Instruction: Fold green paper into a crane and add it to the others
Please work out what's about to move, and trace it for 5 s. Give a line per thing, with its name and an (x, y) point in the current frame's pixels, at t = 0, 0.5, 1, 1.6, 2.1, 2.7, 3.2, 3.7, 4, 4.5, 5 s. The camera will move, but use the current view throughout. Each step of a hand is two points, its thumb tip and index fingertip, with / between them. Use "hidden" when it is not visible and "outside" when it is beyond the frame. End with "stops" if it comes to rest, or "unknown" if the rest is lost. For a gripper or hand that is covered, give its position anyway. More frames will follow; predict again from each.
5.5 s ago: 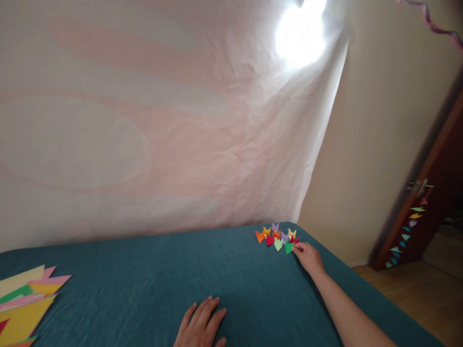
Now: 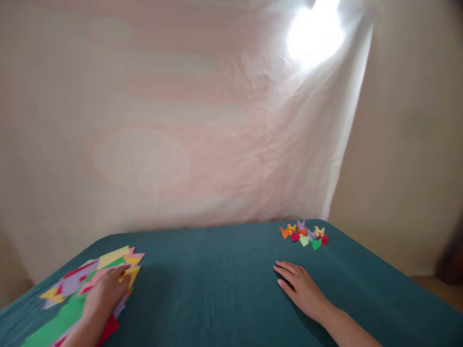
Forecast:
green square paper sheet: (71, 310) (71, 310) (71, 310) (71, 310) (67, 292) (64, 271) (232, 293) (255, 302) (246, 304) (243, 290) (243, 291)
right hand: (282, 281)/(274, 269) (281, 289)/(274, 274) (280, 289)/(274, 274) (279, 288)/(274, 273) (279, 289)/(274, 274) (280, 287)/(274, 274) (278, 279)/(273, 275) (253, 276)/(254, 280) (253, 274)/(256, 285) (252, 279)/(256, 285) (252, 278)/(253, 286)

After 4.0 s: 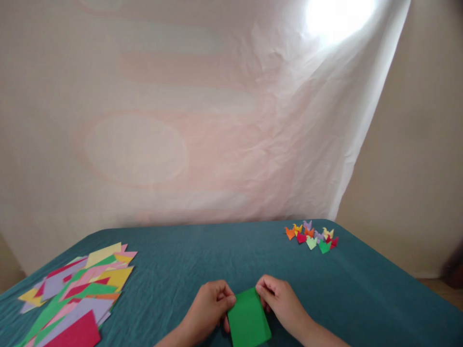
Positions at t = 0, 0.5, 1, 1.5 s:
green square paper sheet: (248, 319) (245, 300) (245, 302) (247, 308)
left hand: (236, 297)/(234, 303) (231, 281)/(228, 292) (234, 292)/(237, 288) (231, 303)/(240, 293)
right hand: (257, 284)/(260, 297) (256, 289)/(260, 296) (256, 288)/(256, 296) (258, 296)/(255, 293)

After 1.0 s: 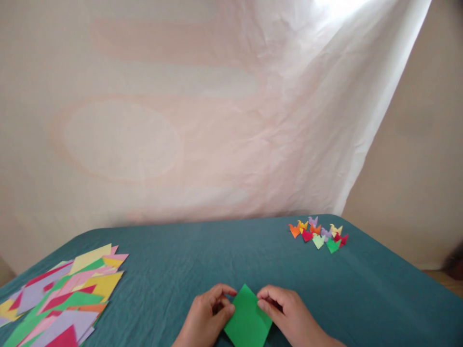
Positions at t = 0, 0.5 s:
left hand: (235, 307)/(238, 300) (232, 319)/(241, 306)

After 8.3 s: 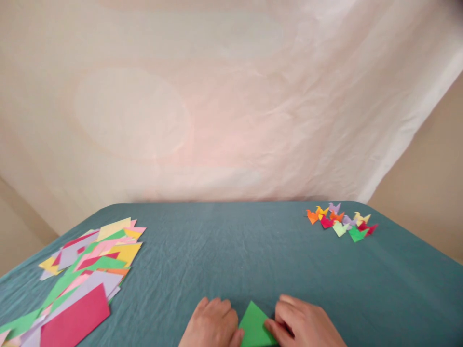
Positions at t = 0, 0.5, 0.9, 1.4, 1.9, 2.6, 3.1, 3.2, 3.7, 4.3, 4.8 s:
green square paper sheet: (255, 327) (257, 318) (256, 321) (261, 330) (259, 330) (260, 331) (259, 332) (259, 333) (258, 331) (264, 340) (261, 321)
right hand: (275, 320)/(283, 333) (262, 337)/outside outside outside outside (304, 346)/outside (303, 345)/outside (303, 346)/outside (297, 322)/(289, 342) (273, 329)/(257, 310) (277, 304)/(266, 308)

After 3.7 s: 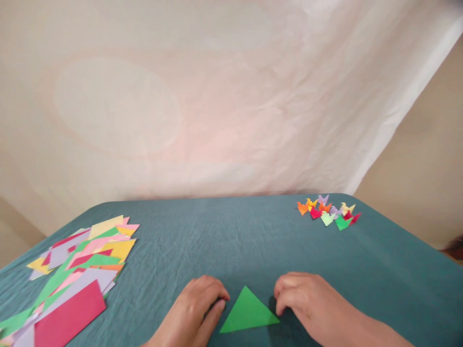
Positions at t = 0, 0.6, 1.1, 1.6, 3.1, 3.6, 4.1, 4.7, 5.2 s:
green square paper sheet: (248, 312) (254, 319) (251, 304) (253, 302) (246, 297) (247, 304) stops
left hand: (222, 308)/(230, 309) (229, 315)/(240, 327) (231, 317)/(240, 322) (238, 324)/(251, 299) unknown
right hand: (284, 302)/(277, 320) (263, 310)/(247, 294) (266, 288)/(256, 293) (280, 300)/(254, 292) (266, 315)/(272, 313) (271, 310)/(276, 317) (271, 304)/(273, 312) stops

